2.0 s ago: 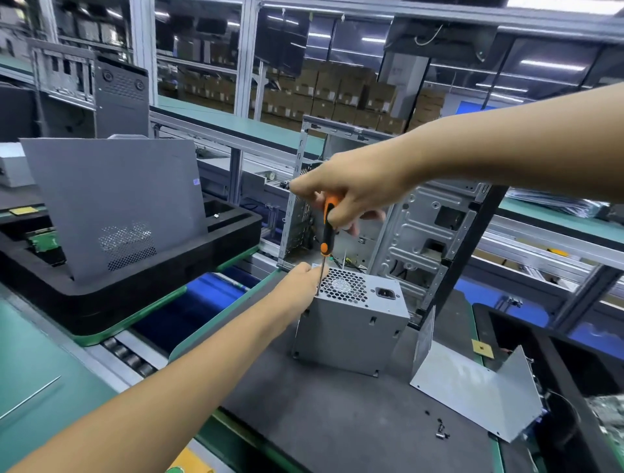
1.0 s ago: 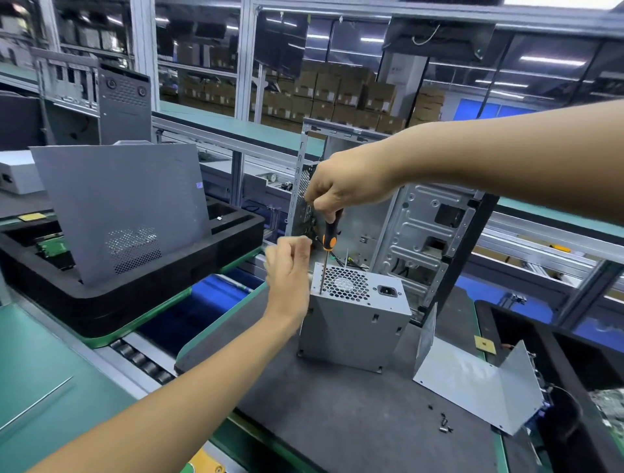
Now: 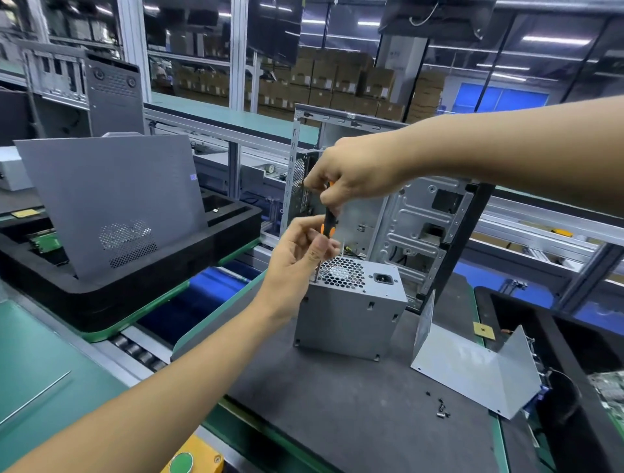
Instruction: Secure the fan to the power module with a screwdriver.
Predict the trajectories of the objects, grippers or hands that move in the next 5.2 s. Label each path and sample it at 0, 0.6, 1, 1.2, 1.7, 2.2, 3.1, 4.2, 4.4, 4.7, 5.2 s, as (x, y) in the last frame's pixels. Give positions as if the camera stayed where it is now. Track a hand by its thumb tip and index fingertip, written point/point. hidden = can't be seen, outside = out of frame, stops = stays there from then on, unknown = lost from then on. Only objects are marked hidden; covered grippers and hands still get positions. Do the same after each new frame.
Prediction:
orange and black screwdriver: (327, 229) (323, 234) (329, 241) (343, 246) (369, 271) (392, 289) (434, 303) (386, 323) (379, 326) (345, 320) (298, 341)
grey metal power supply module with fan: (349, 306) (349, 306) (353, 306) (350, 299) (357, 322) (363, 329) (343, 340) stops
small fan screw: hidden hidden hidden hidden hidden hidden hidden (329, 319) (322, 313) (301, 282) (288, 289)
left hand: (328, 233)/(332, 228) (313, 228)/(344, 238) (339, 259)/(340, 273) (333, 259)/(344, 272) (332, 304)/(336, 299) (380, 371)/(365, 340) (436, 407)/(434, 394) (322, 320)/(324, 323) (315, 313)/(316, 317) (299, 279)/(300, 270) (291, 277)/(291, 285)
right hand: (326, 205)/(341, 202) (331, 220)/(329, 207) (340, 222)/(334, 212) (358, 224)/(352, 218) (395, 257)/(387, 253) (420, 285)/(412, 277) (458, 321)/(465, 315) (412, 334)/(417, 327) (401, 339)/(407, 331) (367, 347)/(370, 343) (294, 376)/(301, 372)

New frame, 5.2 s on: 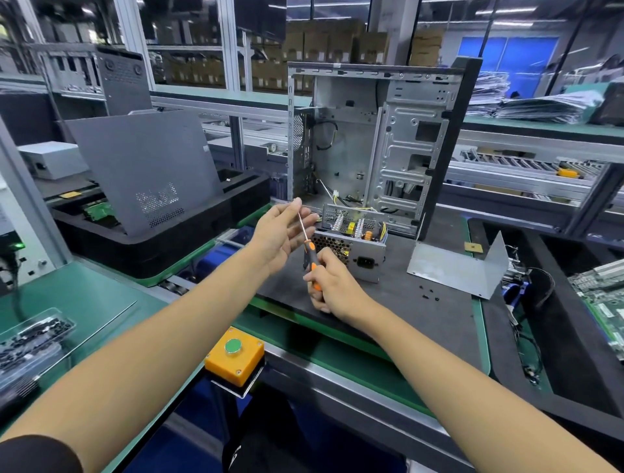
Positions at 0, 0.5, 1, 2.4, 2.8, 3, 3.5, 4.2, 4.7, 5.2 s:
orange and black screwdriver: (310, 249) (291, 269) (298, 281) hidden hidden hidden (349, 261) (394, 270) (438, 266) (439, 266)
grey metal power supply module with fan: (349, 246) (349, 246) (345, 250) (349, 243) (349, 245) (348, 246) (347, 249) (350, 252) (357, 247) (363, 244)
left hand: (299, 201)/(300, 209) (297, 219)/(298, 226) (312, 240)/(315, 243) unknown
right hand: (310, 274)/(314, 268) (320, 241)/(334, 229) (338, 234)/(324, 224) unknown

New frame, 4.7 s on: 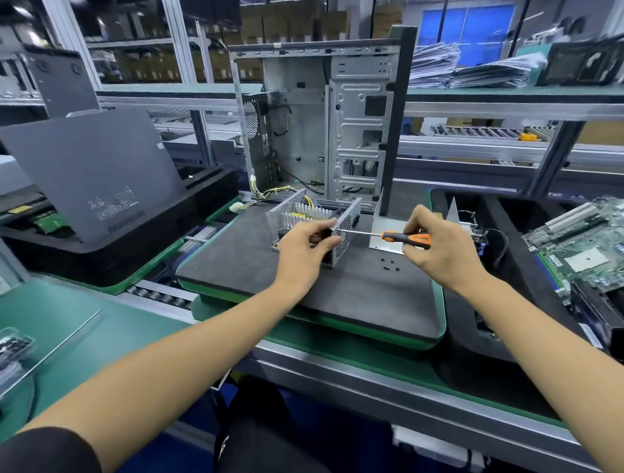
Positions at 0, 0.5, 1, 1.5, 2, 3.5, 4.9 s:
left hand: (337, 239)/(333, 221) (346, 241)/(336, 223) (360, 236)/(357, 232) (359, 237)/(360, 233) (361, 231)/(360, 235) (361, 227)/(356, 237) (359, 235)/(355, 237)
right hand: (406, 248)/(409, 233) (405, 246)/(405, 231) (404, 238)/(402, 242) (402, 245)/(409, 247) (405, 225)/(413, 240) (405, 232)/(405, 235) (395, 232)/(403, 234)

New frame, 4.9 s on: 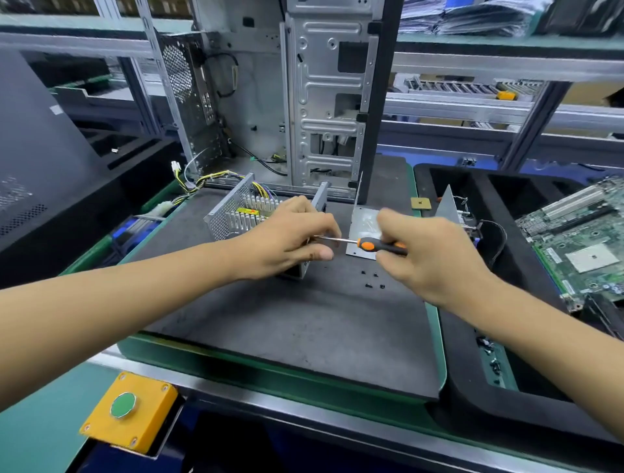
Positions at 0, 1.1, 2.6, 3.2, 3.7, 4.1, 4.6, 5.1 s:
orange and black screwdriver: (370, 245) (367, 251) (416, 239) (404, 216) (405, 205) (402, 196) (396, 193) (393, 209)
small fan screw: hidden hidden hidden (332, 200) (339, 192) (338, 183) (328, 179) (336, 199)
left hand: (334, 247)/(329, 246) (333, 241)/(323, 249) (351, 280)/(362, 276) (327, 197)/(312, 189) (331, 191)/(329, 188) (334, 183)/(333, 181) (324, 181)/(332, 170) (306, 214)/(296, 199)
right hand: (383, 247)/(395, 253) (371, 258)/(382, 263) (430, 234)/(438, 250) (421, 214)/(427, 231) (420, 202)/(426, 220) (416, 193)/(424, 209) (407, 185)/(422, 197) (403, 202)/(416, 214)

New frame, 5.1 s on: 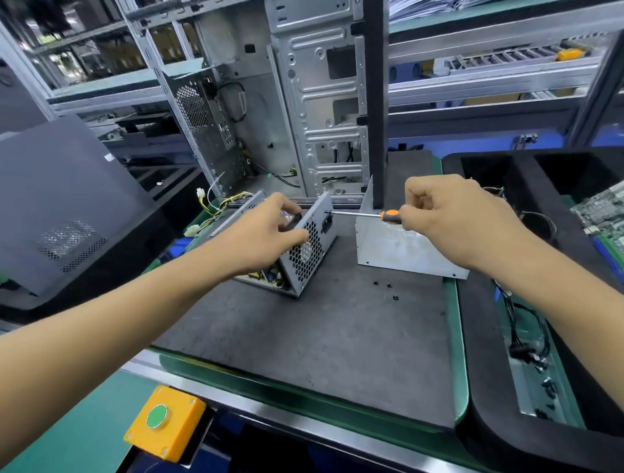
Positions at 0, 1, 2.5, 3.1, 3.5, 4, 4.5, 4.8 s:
orange and black screwdriver: (392, 216) (360, 223) (354, 222) (348, 217) (351, 216) (351, 217) (354, 238) (348, 266)
grey metal power supply module with fan: (281, 245) (253, 218) (252, 219) (251, 220) (251, 220) (253, 223) (255, 228) (262, 246)
small fan screw: (331, 212) (299, 224) (290, 223) (288, 223) (290, 224) (292, 230) (297, 233) hidden
left hand: (308, 229)/(299, 214) (243, 198)/(261, 190) (243, 200)/(259, 192) (244, 199)/(259, 191) (247, 199)/(260, 190) (254, 203)/(267, 193) (287, 211)/(281, 210) (300, 235)/(286, 227)
right hand: (400, 208)/(421, 218) (368, 213)/(386, 223) (362, 212)/(381, 224) (350, 212)/(370, 213) (361, 213)/(385, 215) (359, 204)/(386, 210) (392, 230)/(377, 246) (382, 264)/(372, 272)

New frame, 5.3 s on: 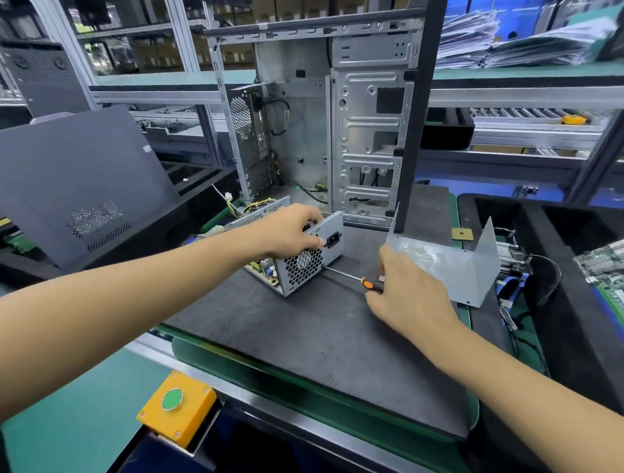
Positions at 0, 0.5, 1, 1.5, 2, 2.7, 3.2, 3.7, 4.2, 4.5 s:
orange and black screwdriver: (370, 284) (363, 303) (350, 296) (362, 305) (357, 311) (358, 304) (357, 301) (358, 303) (360, 295) (356, 293)
grey metal power supply module with fan: (289, 250) (283, 260) (278, 258) (279, 263) (278, 267) (278, 264) (274, 265) stops
left hand: (326, 241)/(321, 236) (323, 252)/(319, 246) (315, 248)/(315, 243) (318, 249)/(315, 246) (321, 259)/(318, 249) (329, 291)/(333, 289) (336, 305)/(342, 288) (336, 305)/(342, 287) (341, 306)/(344, 286) (342, 295)/(341, 281)
right hand: (375, 283)/(385, 271) (366, 304)/(377, 306) (379, 312)/(359, 296) (363, 311)/(364, 298) (359, 319)/(364, 308) (361, 316)/(375, 294) (367, 310)/(376, 317) (374, 302)/(385, 306) (376, 300)/(384, 297) (385, 299)/(384, 286)

